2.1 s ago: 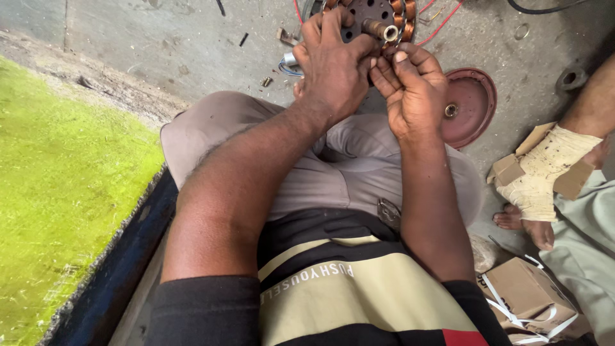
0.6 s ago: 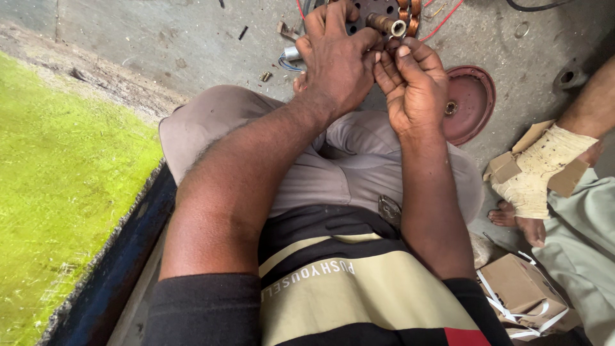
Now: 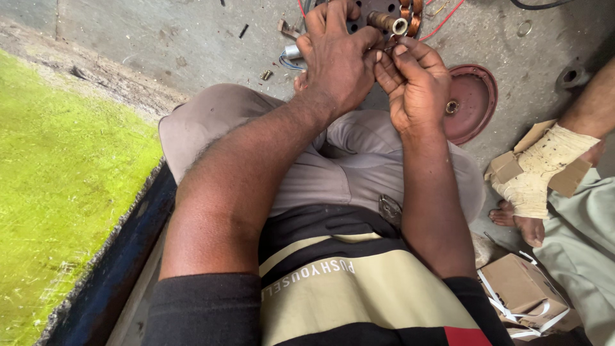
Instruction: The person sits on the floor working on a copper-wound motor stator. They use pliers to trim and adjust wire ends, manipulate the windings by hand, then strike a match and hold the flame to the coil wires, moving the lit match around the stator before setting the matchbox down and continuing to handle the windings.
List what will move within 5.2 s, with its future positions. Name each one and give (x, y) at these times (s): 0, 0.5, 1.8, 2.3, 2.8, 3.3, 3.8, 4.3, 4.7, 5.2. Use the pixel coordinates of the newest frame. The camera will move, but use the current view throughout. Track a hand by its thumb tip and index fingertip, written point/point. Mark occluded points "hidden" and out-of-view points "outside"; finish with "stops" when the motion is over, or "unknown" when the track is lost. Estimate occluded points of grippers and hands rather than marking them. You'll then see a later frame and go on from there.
short thin black wire piece: (389, 41) (388, 42) hidden hidden (371, 43) (375, 47) (373, 48) (370, 47) (367, 48) (364, 49)
left hand: (375, 56)/(378, 43) (375, 55)/(376, 43) (381, 56)/(382, 34) (383, 45)/(385, 24) (368, 48)/(371, 32) (368, 53)/(373, 37) (371, 59)/(372, 47) (364, 57)/(366, 40) (365, 61)/(366, 44) (355, 51)/(360, 33)
right hand: (401, 51)/(403, 42) (397, 49)/(399, 39) (394, 41)/(400, 30) (390, 30)/(396, 21) (379, 42)/(390, 24) (383, 48)/(390, 38) (380, 48)/(386, 39) (378, 46)/(384, 37) (374, 47)/(379, 39) (370, 44)/(374, 34)

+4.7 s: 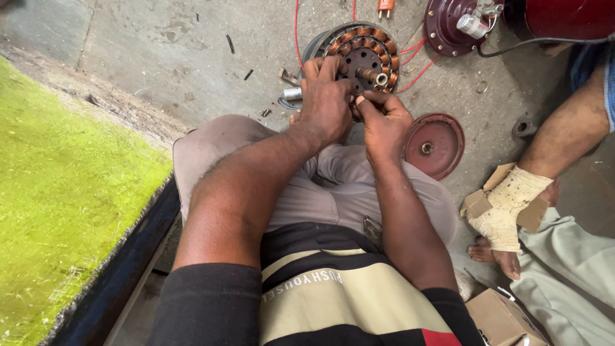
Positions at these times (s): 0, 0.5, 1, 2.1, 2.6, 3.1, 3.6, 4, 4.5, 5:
short thin black wire piece: (355, 96) (352, 97) (355, 96) hidden (354, 108) (350, 112) (346, 111) hidden hidden hidden
left hand: (353, 106)/(354, 92) (344, 98)/(349, 84) (346, 99)/(353, 93) (343, 101)/(354, 73) (352, 100)/(351, 109) (350, 104)/(357, 107) (343, 106)/(341, 101) (343, 104)/(336, 111) (343, 103)/(340, 105) (344, 96)/(341, 103)
right hand: (360, 95)/(365, 90) (358, 93)/(361, 86) (361, 90)/(365, 85) (363, 99)/(377, 84) (358, 107)/(358, 103) (353, 116)/(354, 112) (348, 114)/(349, 111) (349, 115)/(349, 112) (346, 114)/(346, 111) (349, 107)/(348, 107)

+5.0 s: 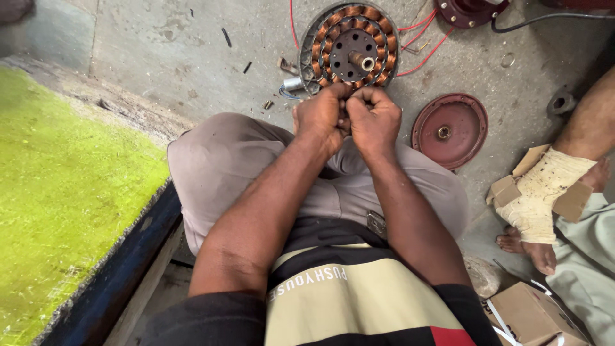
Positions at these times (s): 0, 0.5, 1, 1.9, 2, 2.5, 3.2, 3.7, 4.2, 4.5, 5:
red-handled pliers: (378, 226) (378, 226) (378, 226) (378, 226) (378, 226) (378, 226) (393, 165) (390, 158) (372, 154) (313, 125) (300, 107)
short thin black wire piece: hidden hidden (352, 91) (334, 103) (333, 102) (330, 82) (376, 104) (376, 113) hidden hidden hidden
left hand: (347, 83)/(344, 90) (350, 70)/(347, 76) (333, 72)/(324, 69) (326, 85)/(323, 87) (323, 83)/(320, 86) (314, 84)/(322, 79) (363, 113)/(369, 97) (367, 119)/(375, 112) (362, 102)/(363, 100) (299, 58)/(301, 58) (280, 35)/(285, 31)
right hand: (352, 94)/(350, 94) (352, 82)/(351, 85) (375, 91)/(377, 81) (341, 108)/(335, 108) (341, 109)/(336, 110) (435, 265)/(430, 261) (394, 222)/(386, 223) (387, 204)/(379, 204) (363, 219)/(356, 168) (312, 202)/(288, 161) (310, 181)/(279, 133)

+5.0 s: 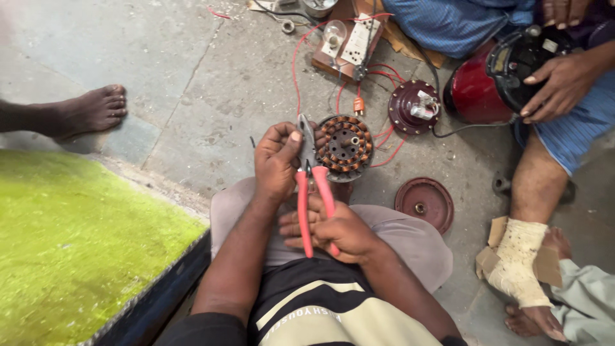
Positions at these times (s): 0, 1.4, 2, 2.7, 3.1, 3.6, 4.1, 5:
red-handled pliers: (311, 175) (328, 177) (322, 185) (325, 186) (327, 184) (324, 189) (332, 185) (400, 273)
short thin black wire piece: hidden (319, 141) (312, 148) (313, 149) (315, 148) (312, 153) (317, 156) (325, 161)
left hand: (297, 133)/(300, 131) (312, 143)/(315, 136) (306, 149)/(306, 151) (308, 151)/(311, 153) (310, 148)/(314, 149) (307, 153)/(306, 153) (299, 168)/(298, 165) (317, 164)/(322, 157)
right hand: (318, 238)/(291, 202) (328, 227)/(318, 195) (327, 235)/(315, 208) (329, 238)/(316, 209) (334, 240)/(319, 203) (327, 233)/(317, 212) (337, 231)/(323, 210) (419, 330)/(401, 287)

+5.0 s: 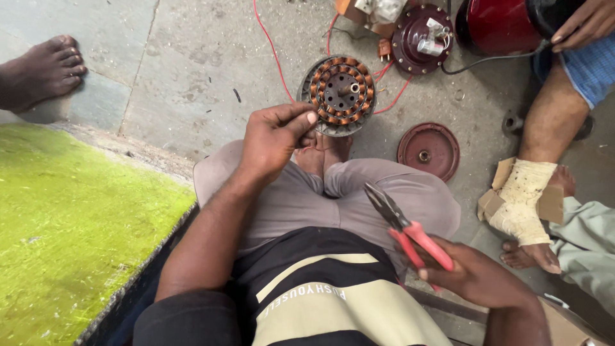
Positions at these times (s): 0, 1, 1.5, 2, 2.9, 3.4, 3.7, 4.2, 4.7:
red-handled pliers: (404, 229) (392, 239) stops
short thin black wire piece: (320, 113) (341, 177) (341, 185) (337, 179) (343, 126) (344, 120) (347, 117) stops
left hand: (311, 117)/(316, 109) (340, 173)/(338, 170) (339, 175)/(338, 167) (336, 170)/(333, 163) (322, 125)/(323, 118) (313, 124)/(319, 110) (323, 124)/(324, 113) (332, 123)/(335, 116) (338, 121)/(340, 115)
right hand: (422, 279)/(404, 238) (351, 172)/(344, 169) (352, 174)/(345, 172) (349, 166)/(341, 164) (363, 129)/(367, 124) (371, 119)/(375, 111) (368, 118)/(366, 109) (366, 115)/(365, 109) (361, 114)/(365, 106)

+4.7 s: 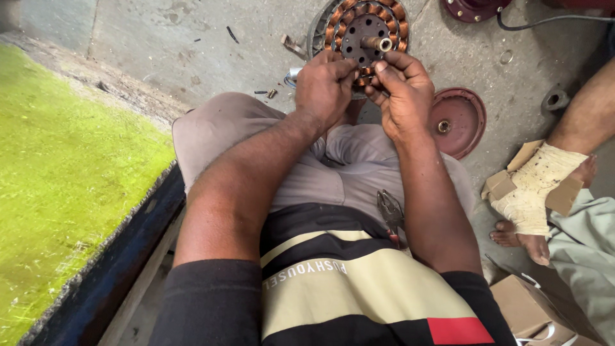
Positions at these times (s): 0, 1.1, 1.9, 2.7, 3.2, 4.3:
right hand: (382, 66)/(389, 55) (386, 63)/(390, 53) (379, 63)/(382, 53) (372, 67)/(379, 56) (367, 70)/(374, 51) (359, 71)/(367, 65)

